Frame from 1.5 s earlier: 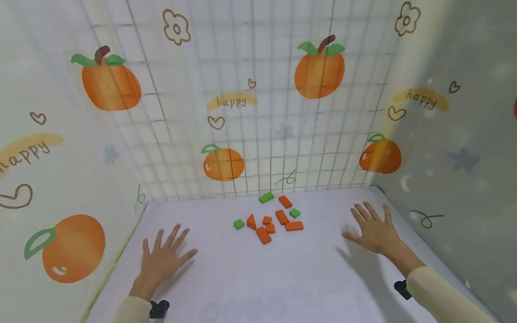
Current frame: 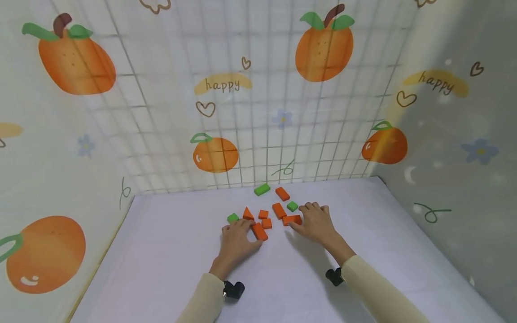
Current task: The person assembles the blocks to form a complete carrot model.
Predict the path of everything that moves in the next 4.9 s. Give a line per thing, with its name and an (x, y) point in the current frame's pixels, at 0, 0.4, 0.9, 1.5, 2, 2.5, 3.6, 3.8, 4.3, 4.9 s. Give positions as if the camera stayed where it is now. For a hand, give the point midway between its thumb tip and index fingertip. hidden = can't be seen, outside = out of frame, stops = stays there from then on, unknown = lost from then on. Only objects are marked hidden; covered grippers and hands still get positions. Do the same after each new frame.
orange rectangular block: (259, 231) (245, 249) (242, 251) stops
orange rectangular block: (292, 220) (291, 220) (291, 219) (291, 218) (272, 229) (258, 240) (251, 249) stops
left hand: (255, 232) (243, 247) (238, 250) stops
right hand: (292, 217) (293, 217) (290, 219) (290, 222) (270, 230) (255, 242) (249, 250) (250, 245) (273, 213) (277, 210)

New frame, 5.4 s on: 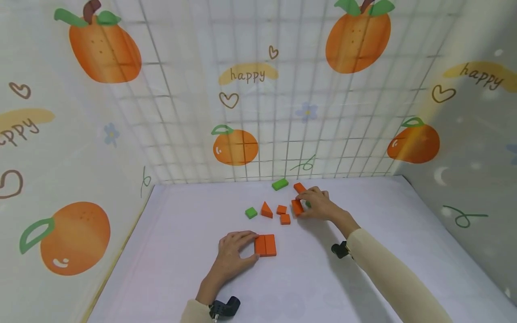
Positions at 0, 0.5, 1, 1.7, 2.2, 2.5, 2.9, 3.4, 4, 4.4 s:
orange rectangular block: (297, 207) (291, 223) (284, 238) (280, 245) stops
orange square block: (285, 219) (285, 219) (285, 219) (285, 219) (285, 219) (285, 219) (285, 218) (284, 218) (286, 223) (278, 240)
right hand: (295, 208) (290, 224) (282, 239) (279, 246) (285, 223) (287, 217) (286, 218) (284, 218) (285, 225) (277, 241)

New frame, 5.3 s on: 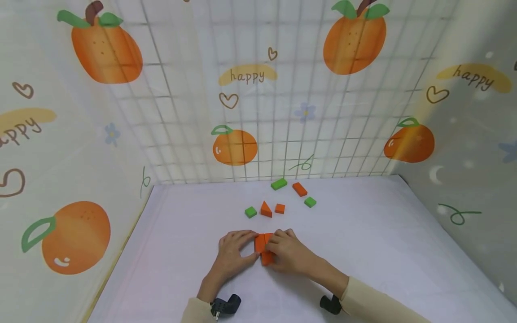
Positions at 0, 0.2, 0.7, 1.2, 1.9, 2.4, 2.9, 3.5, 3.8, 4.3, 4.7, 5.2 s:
orange square block: (279, 208) (279, 208) (279, 208) (279, 208) (281, 211) (282, 216) (280, 240) (279, 257) stops
right hand: (265, 259) (266, 259) (276, 227) (281, 205) (282, 211) (283, 217) (282, 241) (281, 257) (280, 257) (282, 249) (293, 209) (300, 190)

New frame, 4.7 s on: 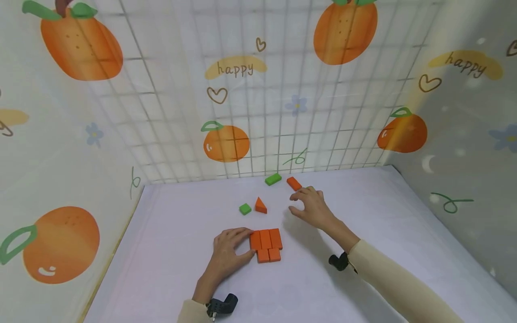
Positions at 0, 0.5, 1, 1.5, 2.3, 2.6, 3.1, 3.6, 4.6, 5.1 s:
orange rectangular block: (294, 183) (294, 184) (293, 183) (293, 179) (281, 203) (276, 219) (269, 254) (270, 266) stops
right hand: (288, 205) (294, 185) (296, 187) (296, 184) (287, 207) (283, 222) (277, 254) (277, 265) (272, 218) (262, 202)

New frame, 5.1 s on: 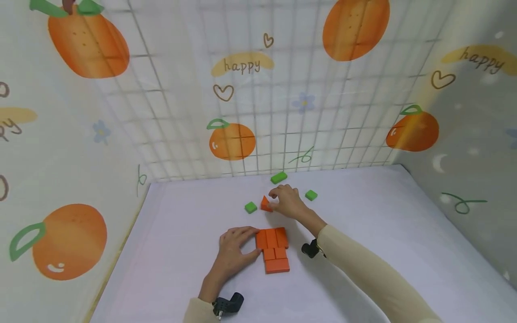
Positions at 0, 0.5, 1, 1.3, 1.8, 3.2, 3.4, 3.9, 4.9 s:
orange triangular block: (266, 205) (269, 203) (269, 203) (270, 203) (276, 210) (279, 274) stops
right hand: (268, 201) (268, 200) (268, 203) (268, 204) (274, 213) (278, 275) (277, 276) (280, 255) (286, 186)

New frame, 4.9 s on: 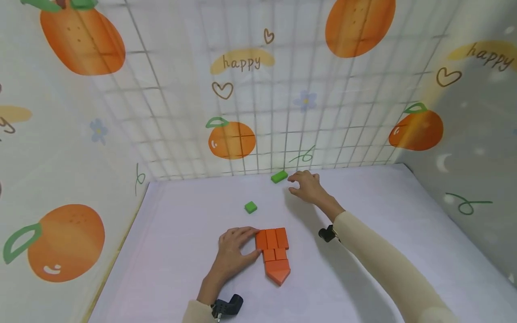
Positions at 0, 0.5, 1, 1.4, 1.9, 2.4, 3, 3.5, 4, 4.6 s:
green rectangular block: (279, 177) (279, 177) (278, 180) (276, 189) (269, 213) (268, 224) stops
green square block: (250, 207) (250, 207) (250, 207) (250, 207) (250, 207) (250, 207) (250, 207) (250, 207) (254, 213) (257, 217)
right hand: (287, 186) (282, 177) (282, 180) (279, 191) (272, 214) (272, 224) (268, 210) (252, 204) (256, 212) (259, 215)

